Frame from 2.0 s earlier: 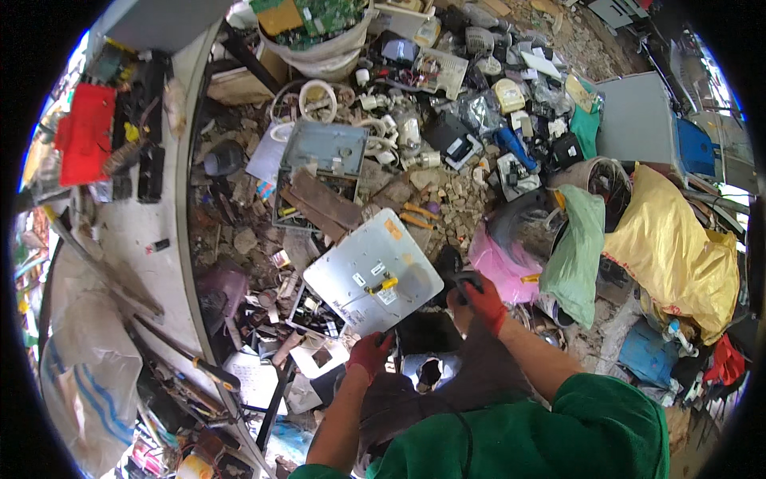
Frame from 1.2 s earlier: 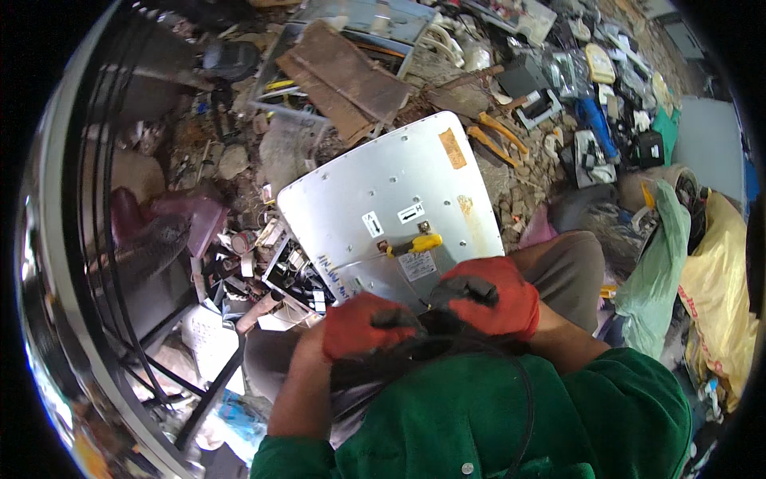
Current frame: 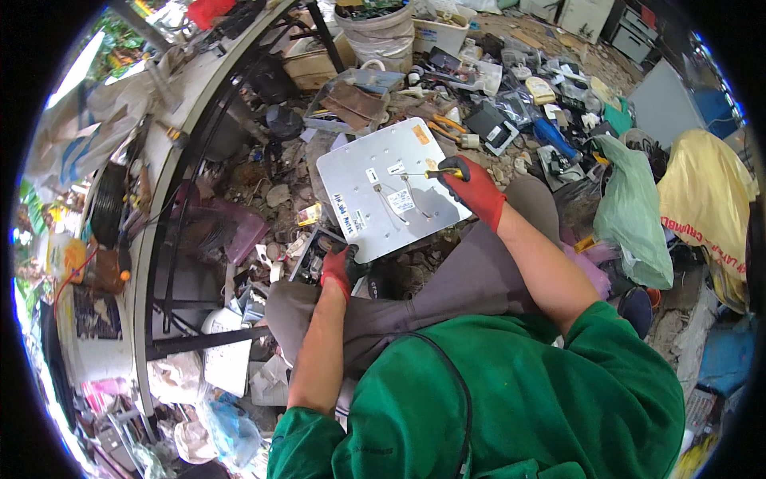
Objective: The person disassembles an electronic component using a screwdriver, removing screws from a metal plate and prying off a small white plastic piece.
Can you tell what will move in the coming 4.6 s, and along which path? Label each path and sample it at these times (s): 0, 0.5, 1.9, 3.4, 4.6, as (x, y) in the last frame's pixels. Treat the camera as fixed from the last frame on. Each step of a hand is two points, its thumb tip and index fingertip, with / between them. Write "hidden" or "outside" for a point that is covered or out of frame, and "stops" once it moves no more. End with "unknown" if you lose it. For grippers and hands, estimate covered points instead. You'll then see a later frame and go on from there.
yellow and black screwdriver: (432, 174) (439, 174) (444, 107) (466, 216) (415, 176)
orange-handled pliers: (449, 127) (449, 127) (444, 117) (381, 106) (381, 106)
left hand: (359, 247)/(358, 243) (345, 235)/(346, 237) (356, 225)/(358, 227) (407, 229)/(403, 203) (380, 211)/(362, 188)
right hand: (444, 176)/(442, 168) (455, 179)/(453, 171) (454, 108)/(452, 103) (485, 230)/(482, 207) (416, 182)/(421, 176)

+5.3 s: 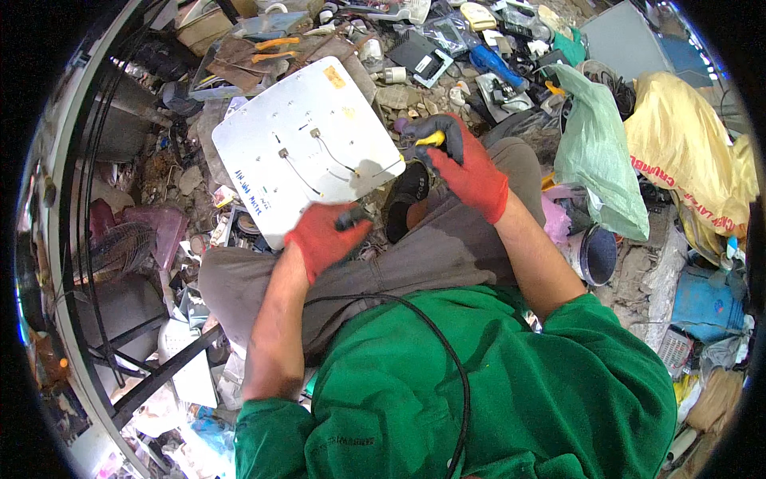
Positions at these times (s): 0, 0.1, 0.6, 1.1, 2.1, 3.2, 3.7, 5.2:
square metal plate with labels and wires: (306, 151) (306, 151) (298, 155) (291, 162) (279, 171) (266, 179) (267, 172) (257, 184)
yellow and black screwdriver: (414, 146) (410, 160) (375, 200) (338, 227) (299, 249) (282, 253) (274, 264) (274, 259)
left hand: (366, 227)/(360, 218) (370, 241)/(360, 228) (357, 209)/(359, 198) (311, 219)/(335, 200) (306, 230)/(298, 216) (304, 229)/(295, 221) (306, 223)/(297, 218) (299, 225)/(291, 217)
right hand: (430, 153)/(423, 128) (424, 169)/(422, 141) (399, 213)/(392, 181) (367, 240)/(350, 211) (322, 257)/(306, 234) (303, 258)/(285, 237) (285, 272)/(275, 256) (297, 259)/(278, 249)

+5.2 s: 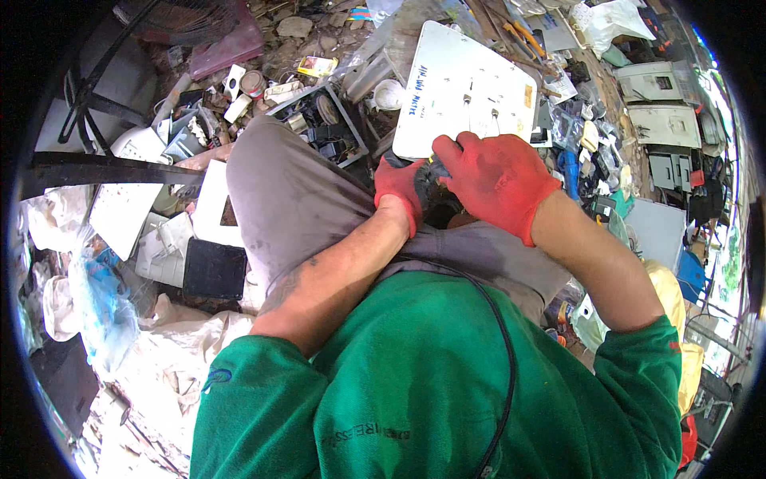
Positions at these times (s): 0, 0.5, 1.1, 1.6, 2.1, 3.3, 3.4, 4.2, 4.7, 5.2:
square metal plate with labels and wires: (468, 102) (472, 104) (469, 104) (467, 100) (469, 102) (471, 108) (474, 108) (594, 201) (604, 245) (578, 214)
yellow and black screwdriver: (434, 165) (440, 167) (440, 167) (450, 164) (444, 167) (462, 169) (466, 171) (623, 277) (634, 299) (624, 259)
left hand: (426, 157)/(416, 143) (425, 156)/(416, 143) (427, 157)/(418, 144) (435, 153)/(417, 137) (430, 153)/(412, 145) (434, 153)/(422, 136) (435, 152)/(422, 134) (597, 175)/(601, 132) (620, 216)/(630, 160) (599, 184)/(597, 129)
right hand: (461, 187)/(450, 163) (461, 188)/(450, 163) (461, 194)/(460, 165) (456, 179)/(460, 178) (447, 173)/(455, 167) (468, 171)/(463, 169) (474, 174)/(466, 169) (626, 298)/(622, 260) (635, 317)/(631, 290) (629, 281)/(613, 262)

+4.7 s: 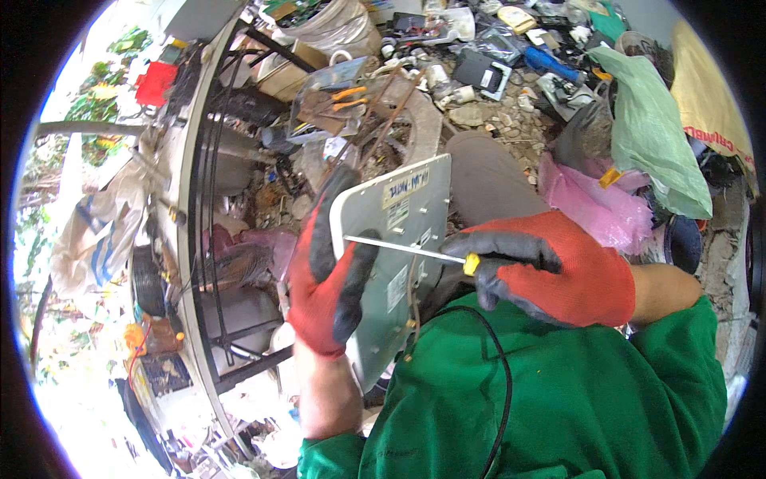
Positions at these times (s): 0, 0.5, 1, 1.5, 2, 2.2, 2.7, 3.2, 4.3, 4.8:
square metal plate with labels and wires: (395, 261) (386, 249) (378, 247) (370, 250) (370, 251) (371, 254) (376, 250) (365, 247) stops
yellow and black screwdriver: (467, 262) (432, 237) (428, 235) (420, 243) (406, 241) (414, 235) (428, 252) (414, 246) (391, 237) (378, 243)
left hand: (368, 242)/(341, 194) (358, 230)/(334, 196) (353, 238)/(326, 204) (344, 244)/(317, 214) (342, 242)/(315, 213) (348, 244)/(317, 213) (367, 238)/(339, 215) (356, 236)/(328, 215) (353, 231)/(327, 208) (348, 250)/(307, 217)
right hand: (495, 273)/(456, 258) (459, 245)/(436, 245) (453, 239)/(434, 244) (447, 243)/(431, 247) (459, 256)/(418, 230) (452, 240)/(414, 220) (460, 245)/(431, 245) (447, 248)/(427, 248) (444, 262)/(434, 230) (441, 260)/(420, 230)

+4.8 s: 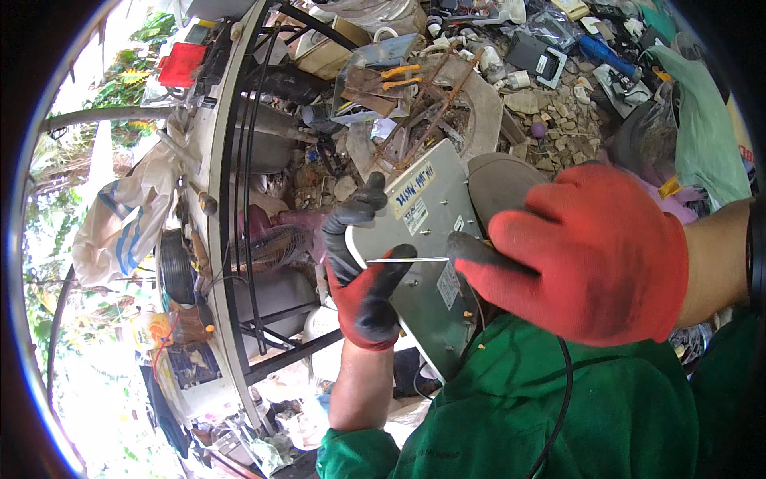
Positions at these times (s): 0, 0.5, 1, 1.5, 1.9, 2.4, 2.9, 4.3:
square metal plate with labels and wires: (427, 254) (411, 256) (411, 256) (405, 260) (399, 263) (399, 267) (399, 268) (398, 290)
yellow and black screwdriver: (455, 259) (472, 283) (457, 275) (453, 275) (444, 292) (434, 316) (433, 311) (466, 317)
left hand: (411, 257)/(362, 214) (375, 283)/(325, 228) (376, 284)/(325, 223) (365, 289)/(318, 227) (320, 291)/(306, 236) (295, 276)/(305, 244) (296, 273)/(308, 245) (321, 259)/(346, 227)
right hand: (526, 285)/(511, 251) (516, 303)/(486, 256) (497, 300)/(469, 250) (490, 298)/(463, 252) (478, 314)/(453, 275) (462, 332)/(442, 301) (460, 328)/(441, 295) (510, 320)/(483, 321)

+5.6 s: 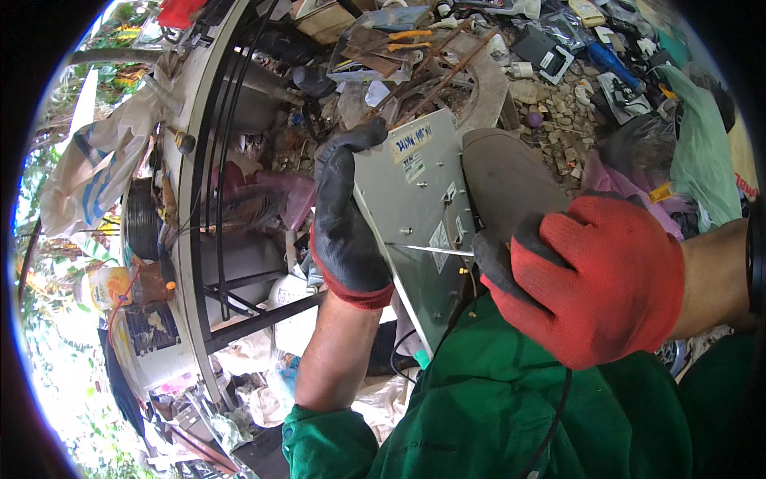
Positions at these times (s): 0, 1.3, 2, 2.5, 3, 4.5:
square metal plate with labels and wires: (418, 225) (406, 235) (385, 257) (352, 281) (349, 287) (403, 256)
yellow and black screwdriver: (469, 254) (456, 221) (149, 169) (159, 181) hidden (139, 208)
yellow and black screwdriver: hidden hidden (160, 208) (160, 208) (157, 209) (419, 220)
left hand: (344, 171)/(372, 139) (363, 153)/(384, 128) (314, 206)/(323, 180) (283, 236)/(294, 211) (284, 239)/(292, 213) (309, 218)/(335, 179)
right hand: (537, 288)/(529, 277) (535, 229)/(497, 211) (169, 145)/(161, 131) (162, 186)/(164, 167) (161, 200)/(165, 177) (491, 209)/(447, 210)

